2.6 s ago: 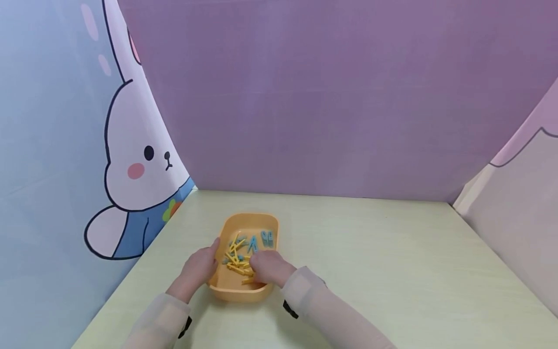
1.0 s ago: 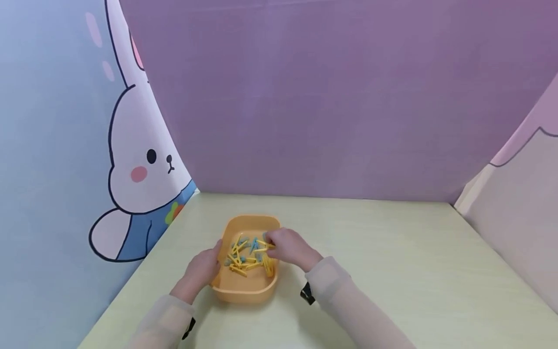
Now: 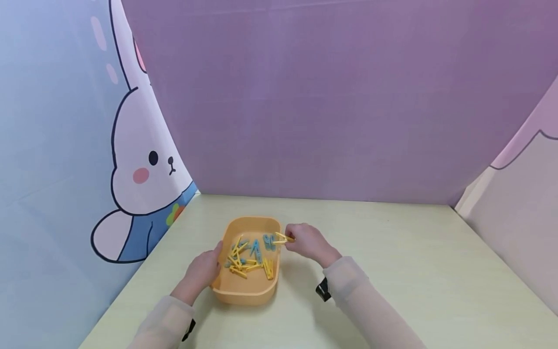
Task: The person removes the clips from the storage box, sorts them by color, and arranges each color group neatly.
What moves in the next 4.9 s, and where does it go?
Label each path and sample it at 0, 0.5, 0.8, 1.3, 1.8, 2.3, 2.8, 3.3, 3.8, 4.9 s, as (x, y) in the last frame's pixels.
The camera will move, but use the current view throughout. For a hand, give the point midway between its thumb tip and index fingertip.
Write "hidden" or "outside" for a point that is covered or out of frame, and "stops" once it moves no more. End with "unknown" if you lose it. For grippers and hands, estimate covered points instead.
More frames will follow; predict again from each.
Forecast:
yellow clothespin: (283, 238) (291, 238) (294, 239) (297, 238) (301, 237) (303, 238) (305, 239) (305, 240) (306, 242) (305, 246)
right hand: (285, 243) (291, 243) (294, 243) (296, 241) (298, 238) (299, 238) (301, 236) (303, 237) stops

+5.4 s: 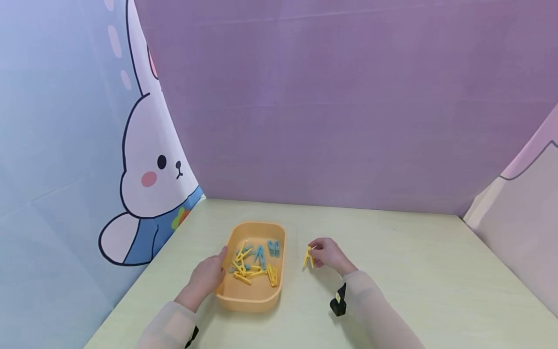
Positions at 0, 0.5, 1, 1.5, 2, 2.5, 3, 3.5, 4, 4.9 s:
right hand: (307, 251) (306, 255) (306, 259) (305, 260) (305, 260) (305, 259) (305, 249) (298, 241) (294, 237) (274, 237)

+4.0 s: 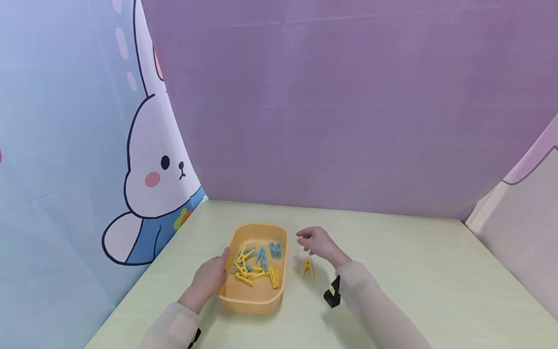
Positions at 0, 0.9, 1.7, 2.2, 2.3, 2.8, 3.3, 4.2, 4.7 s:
right hand: (296, 239) (276, 239) (257, 250) (251, 259) (251, 261) (249, 267) (250, 274) (256, 277) (256, 279)

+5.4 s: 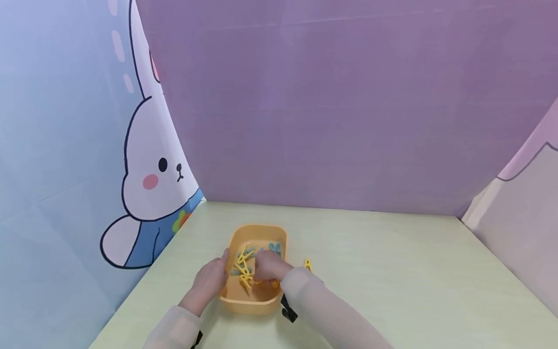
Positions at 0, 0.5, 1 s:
yellow clothespin: (247, 278) (248, 273) (256, 259)
right hand: (256, 280) (260, 273) (268, 263)

